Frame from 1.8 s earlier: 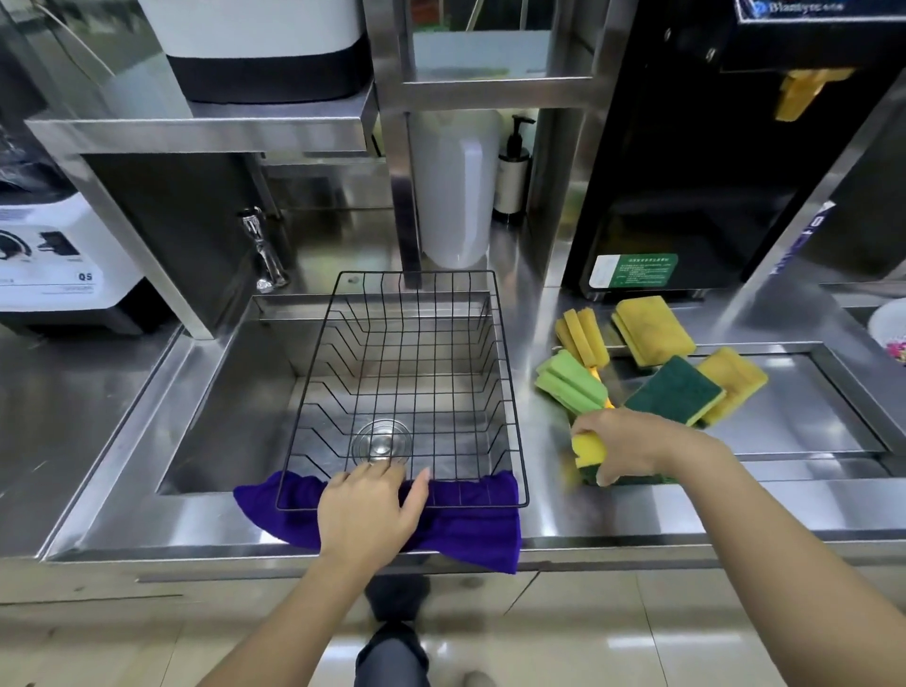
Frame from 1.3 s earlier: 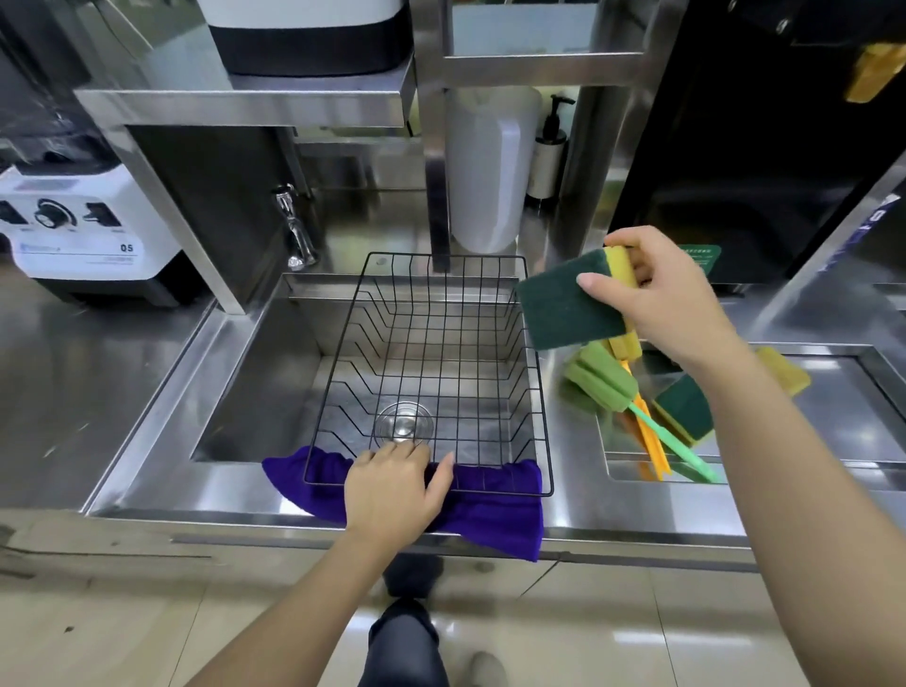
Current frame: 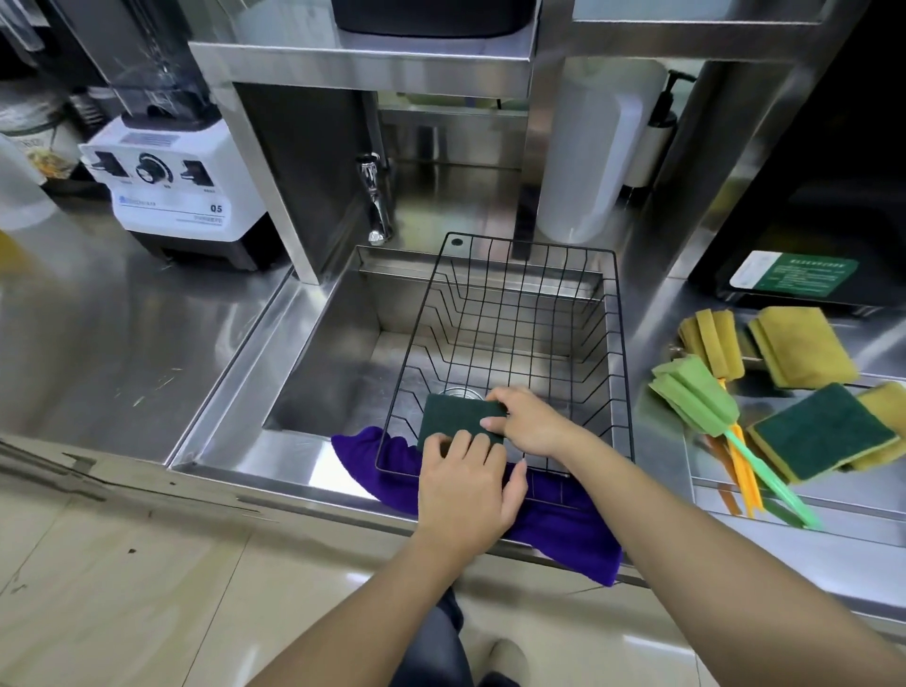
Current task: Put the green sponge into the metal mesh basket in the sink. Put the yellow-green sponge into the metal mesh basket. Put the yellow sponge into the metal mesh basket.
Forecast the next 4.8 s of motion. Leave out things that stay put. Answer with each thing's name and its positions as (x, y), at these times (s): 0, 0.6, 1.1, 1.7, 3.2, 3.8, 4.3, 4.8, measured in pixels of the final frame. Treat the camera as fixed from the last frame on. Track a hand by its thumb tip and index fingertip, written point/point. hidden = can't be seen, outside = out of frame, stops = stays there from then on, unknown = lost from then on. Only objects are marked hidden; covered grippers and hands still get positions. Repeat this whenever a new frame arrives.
green-topped yellow sponge: (821, 432) (821, 432) (804, 430) (730, 293) (474, 378) stops
yellow sponge with green pad: (803, 347) (803, 347) (803, 347) (803, 347) (803, 347) (803, 347) (797, 347) (827, 266)
left hand: (514, 452)/(489, 462) (667, 509)/(617, 481) (652, 505)/(606, 473) (632, 508)/(597, 471) (559, 508)/(518, 477) (665, 532)/(610, 482) (647, 512)/(593, 473) (659, 520)/(599, 473)
right hand: (481, 416)/(482, 409) (681, 347)/(678, 335) (791, 411)/(866, 408) (758, 271)/(780, 284) (483, 376)/(488, 365) (706, 318)/(698, 312) (773, 385)/(837, 365) (823, 268)/(870, 243)

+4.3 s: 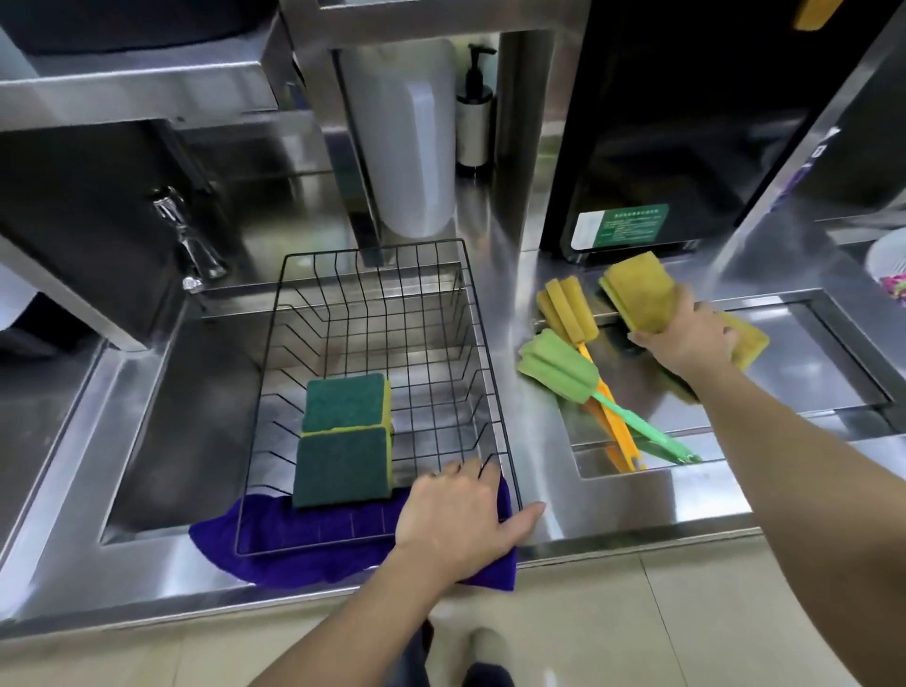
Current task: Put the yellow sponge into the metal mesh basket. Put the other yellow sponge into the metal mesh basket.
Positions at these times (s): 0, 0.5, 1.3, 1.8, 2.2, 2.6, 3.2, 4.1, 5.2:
yellow sponge with green pad: (644, 293) (635, 220) (381, 288) (351, 347) (363, 322) (348, 352) (360, 356) stops
stained yellow sponge with green pad: (733, 347) (733, 347) (733, 347) (733, 347) (733, 347) (733, 347) (733, 347) (733, 347) (690, 336)
left hand: (536, 499)/(487, 470) (542, 509)/(492, 469) (417, 462)/(385, 478) (420, 464)/(388, 480) (423, 464)/(389, 482) (424, 468)/(391, 484) (421, 467)/(391, 485) (492, 507)/(445, 507) (494, 503)/(445, 499)
right hand: (633, 333)/(681, 300) (634, 222)/(667, 190) (394, 308)/(404, 284) (377, 340)/(370, 331) (382, 328)/(383, 305) (367, 348)/(355, 328) (379, 354)/(374, 343) (591, 288)/(589, 279) (671, 337)/(693, 353)

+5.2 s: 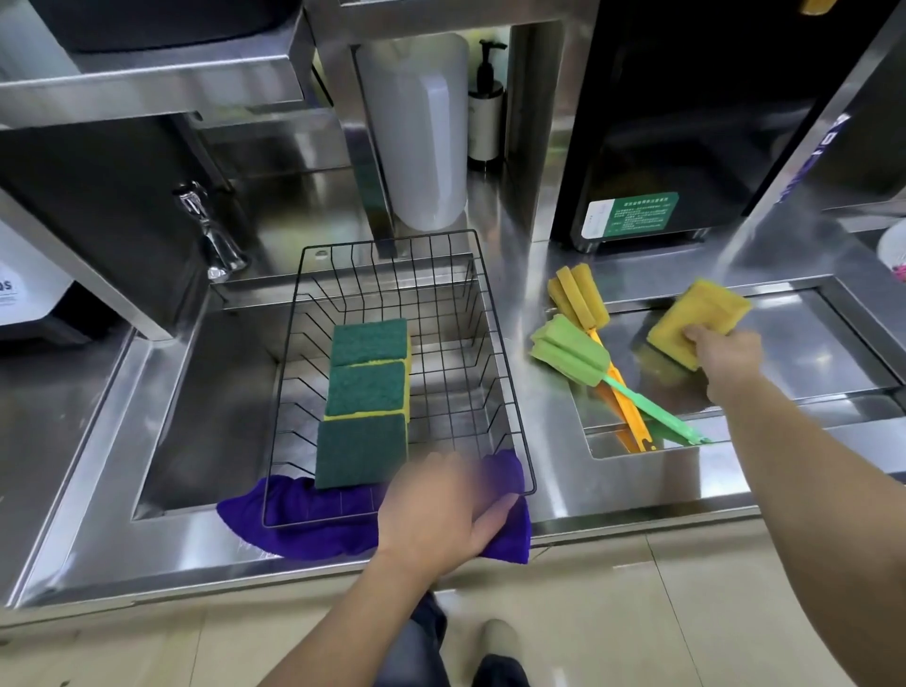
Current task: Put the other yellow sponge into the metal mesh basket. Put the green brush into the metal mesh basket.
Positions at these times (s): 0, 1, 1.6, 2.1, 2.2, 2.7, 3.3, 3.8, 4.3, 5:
stained yellow sponge with green pad: (698, 323) (426, 264) (394, 278) (368, 295) (362, 304) stops
green sponge-head brush: (604, 377) (604, 377) (604, 377) (604, 377) (604, 377) (604, 377) (604, 377) (604, 377) (578, 351) (460, 306)
right hand: (679, 322)/(701, 339) (441, 290)/(445, 249) (407, 307)/(400, 269) (377, 306)/(380, 294) (369, 315)/(374, 298) (371, 321)/(387, 292) (406, 313)/(412, 298) (530, 309)/(571, 238) (571, 369)/(583, 316) (448, 266)/(475, 247)

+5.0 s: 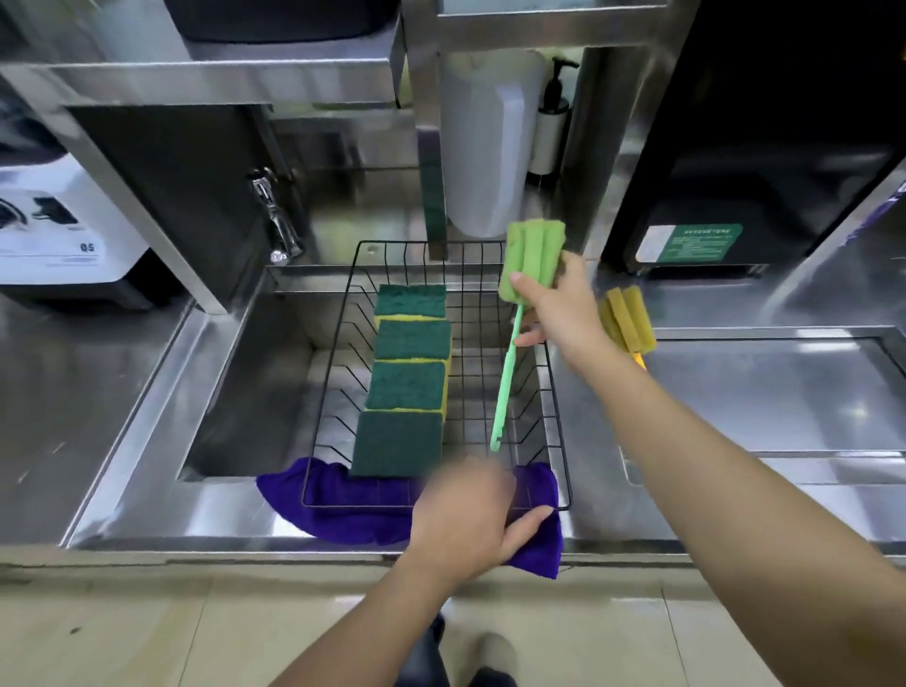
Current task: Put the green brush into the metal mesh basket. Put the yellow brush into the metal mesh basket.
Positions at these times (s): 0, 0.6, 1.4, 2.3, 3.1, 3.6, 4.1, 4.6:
green sponge-head brush: (518, 314) (479, 359) (470, 368) stops
yellow brush with orange handle: (636, 351) (636, 351) (636, 351) (664, 363) (605, 268) (496, 359) (500, 370) (501, 366)
right hand: (510, 275)/(538, 258) (471, 321)/(489, 327) (458, 356)/(480, 356) (651, 359)/(684, 345) (591, 271)/(584, 288) (498, 379)/(495, 361) (501, 405)/(494, 390) (491, 365)/(492, 370)

